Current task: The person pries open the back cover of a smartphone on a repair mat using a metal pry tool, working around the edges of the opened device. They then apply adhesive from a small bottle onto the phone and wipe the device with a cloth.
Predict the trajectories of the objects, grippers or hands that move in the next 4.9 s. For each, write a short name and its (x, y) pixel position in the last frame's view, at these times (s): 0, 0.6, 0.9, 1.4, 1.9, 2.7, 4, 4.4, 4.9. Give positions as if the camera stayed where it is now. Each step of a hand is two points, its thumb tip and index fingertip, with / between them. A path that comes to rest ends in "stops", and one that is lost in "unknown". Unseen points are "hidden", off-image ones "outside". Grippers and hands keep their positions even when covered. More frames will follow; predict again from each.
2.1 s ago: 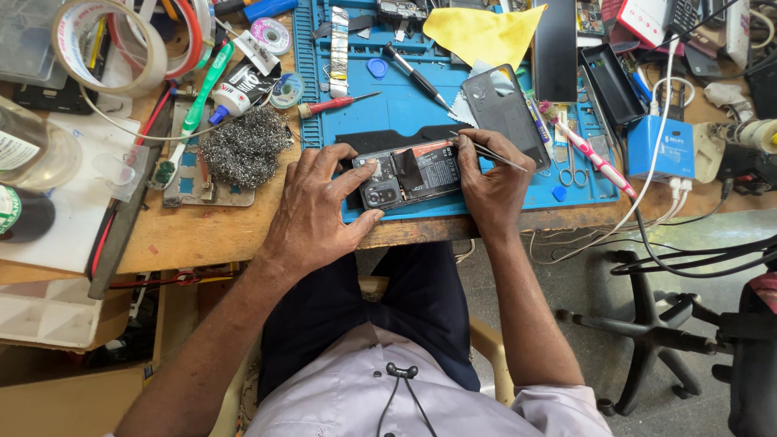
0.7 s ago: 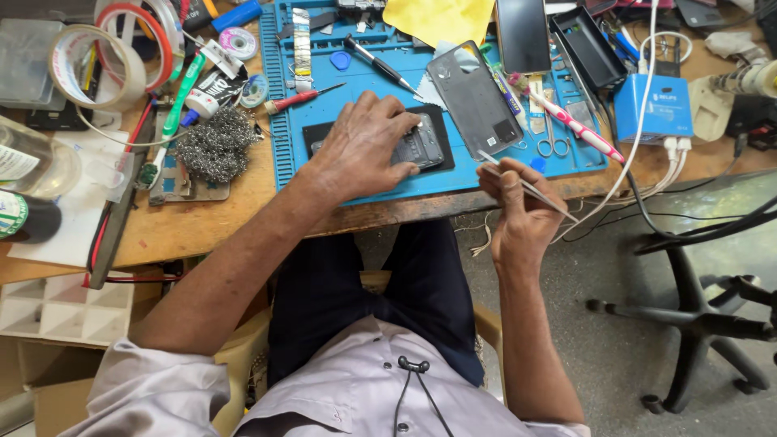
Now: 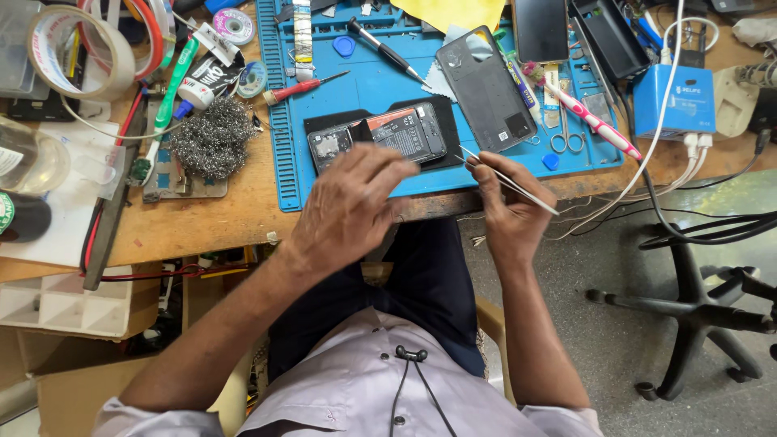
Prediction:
metal tweezers: (509, 182) (490, 176) (486, 178) (466, 192) (467, 186) (475, 189) (471, 183) (503, 189) (513, 189)
left hand: (401, 204)/(405, 176) (413, 170)/(422, 139) (412, 172)/(423, 140) (412, 169)/(422, 139) (412, 168)/(422, 140) (413, 168)/(421, 141) (412, 169)/(423, 141) (436, 156)/(439, 138) (442, 149)/(443, 142)
right hand: (481, 168)/(483, 153) (459, 160)/(466, 148) (456, 162)/(461, 149) (446, 169)/(452, 157) (448, 166)/(454, 154) (453, 167)/(459, 155) (450, 165)/(460, 150) (481, 168)/(489, 153) (494, 170)/(502, 154)

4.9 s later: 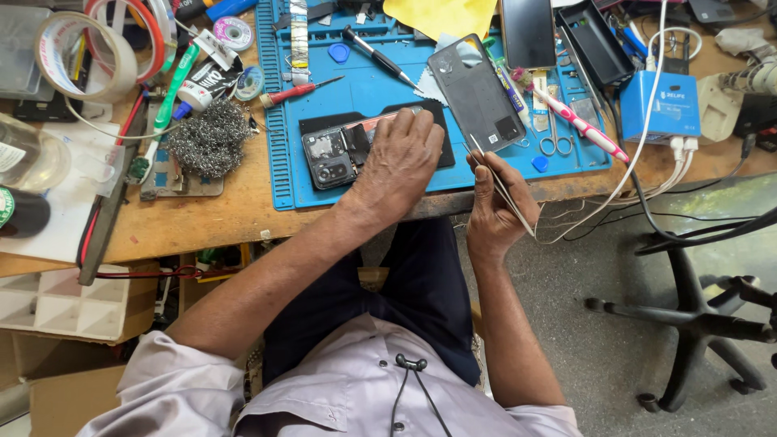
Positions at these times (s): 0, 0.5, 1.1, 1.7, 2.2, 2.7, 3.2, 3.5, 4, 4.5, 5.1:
metal tweezers: (501, 188) (489, 170) (475, 182) (470, 190) (467, 192) (465, 196) (462, 194) (464, 192) (462, 193) (469, 190) (500, 190)
left hand: (432, 149)/(433, 143) (384, 199)/(391, 145) (394, 177)/(399, 136) (395, 177)/(400, 137) (395, 177)/(399, 137) (394, 176)/(399, 135) (393, 175)/(400, 135) (393, 175)/(400, 137) (394, 175)/(401, 137) (393, 177)/(400, 137) (442, 152)/(437, 149)
right hand: (483, 169)/(490, 154) (459, 161)/(461, 148) (450, 164)/(454, 154) (445, 170)/(450, 161) (442, 170)/(447, 160) (443, 173)/(448, 163) (442, 170)/(446, 161) (444, 169)/(450, 157) (442, 170)/(446, 160) (447, 169)/(455, 156) (481, 172)/(491, 157)

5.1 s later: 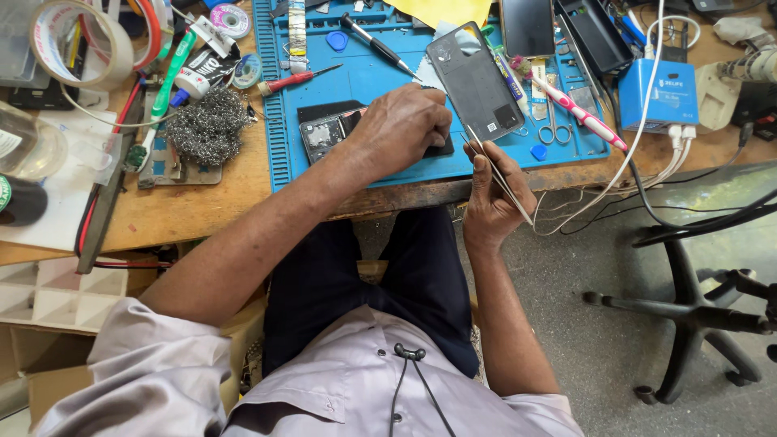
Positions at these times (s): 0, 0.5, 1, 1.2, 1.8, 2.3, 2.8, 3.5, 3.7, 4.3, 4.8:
opened smartphone with exposed battery: (369, 134) (369, 133) (369, 132) (370, 131) (368, 132) (368, 131) (367, 132) (376, 117) stops
metal tweezers: (499, 177) (499, 175) (445, 185) (417, 190) (409, 190) (403, 200) (411, 201) (466, 169) (462, 152) (445, 148) (445, 146)
left hand: (440, 140)/(436, 137) (419, 218)/(409, 219) (338, 184)/(318, 111) (337, 183)/(315, 115) (340, 182)/(315, 115) (339, 182)/(314, 116) (338, 181)/(315, 116) (370, 191)/(331, 130) (377, 194)/(375, 112) (377, 194)/(385, 130) (377, 194)/(386, 130)
right hand: (480, 158)/(490, 144) (478, 157)/(487, 142) (417, 173)/(422, 156) (392, 177)/(394, 163) (383, 175)/(385, 163) (381, 180)/(382, 168) (389, 180)/(391, 171) (431, 162)/(438, 153) (426, 149)/(425, 144) (408, 143)/(410, 142) (411, 141)/(412, 139)

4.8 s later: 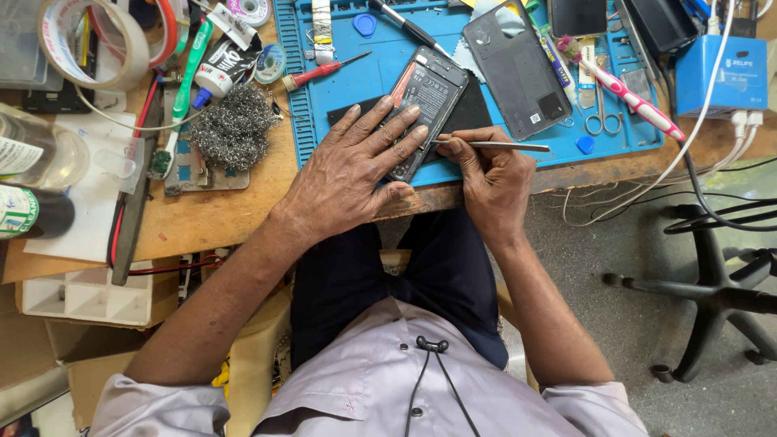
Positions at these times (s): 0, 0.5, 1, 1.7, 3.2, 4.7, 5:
metal tweezers: (490, 144) (492, 145) (488, 152) (483, 159) (480, 166) (471, 201) (464, 209)
right hand: (452, 140)/(453, 137) (454, 139)/(455, 138) (446, 150)/(446, 148) (441, 158)/(441, 155) (447, 155)/(447, 146) (431, 188)/(434, 186) (427, 195)/(430, 189)

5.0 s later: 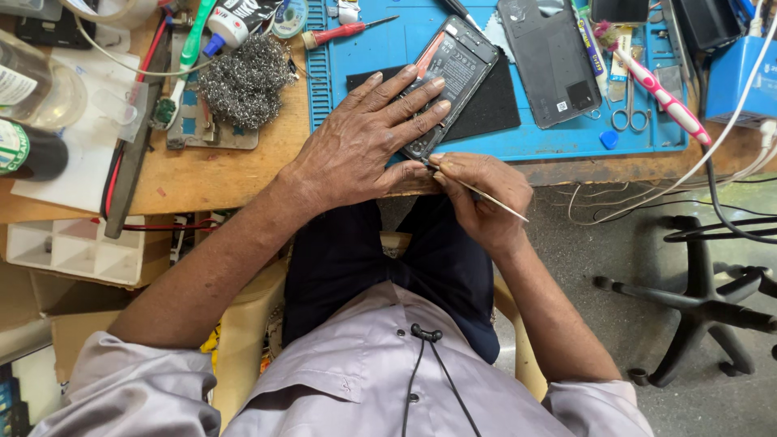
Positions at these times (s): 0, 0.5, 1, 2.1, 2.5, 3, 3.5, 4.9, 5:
opened smartphone with exposed battery: (446, 89) (445, 92) (434, 79) (433, 74) stops
metal tweezers: (478, 192) (567, 126) hidden (624, 117) stops
pink and white toothbrush: (657, 87) (657, 87) (613, 52) (486, 167) (480, 162) (476, 153) (476, 148) (488, 135) (488, 129)
left hand: (426, 175)/(450, 104) (432, 168)/(447, 94) (424, 153)/(443, 84) (435, 144)/(452, 87) stops
right hand: (440, 174)/(444, 168) (517, 138)/(540, 106) (604, 61)/(606, 52) (488, 180)/(484, 133) (472, 167)/(473, 127) (468, 156)/(469, 114) (467, 160)/(465, 119) (467, 88)/(463, 63) (467, 88)/(462, 63)

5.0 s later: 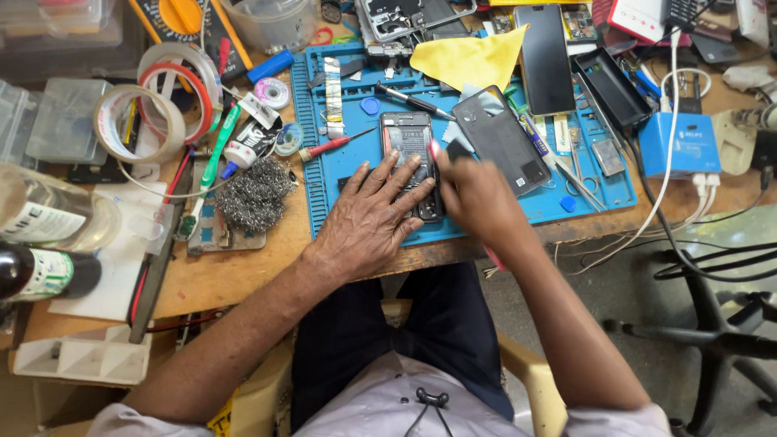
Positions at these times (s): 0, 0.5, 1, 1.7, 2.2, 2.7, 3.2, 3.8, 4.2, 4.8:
pink and white toothbrush: (466, 205) (466, 202) (464, 178) (465, 189) (465, 184) (470, 210) (478, 254) (483, 272) (476, 270) (473, 260)
right hand: (442, 173)/(436, 154) (443, 169)/(438, 153) (443, 164)/(442, 164) (440, 165)/(438, 156) (443, 167)/(440, 159) (446, 169)/(439, 151) (460, 233)/(451, 204) (458, 247)/(450, 226) (455, 253)/(447, 223) (453, 241)/(449, 219)

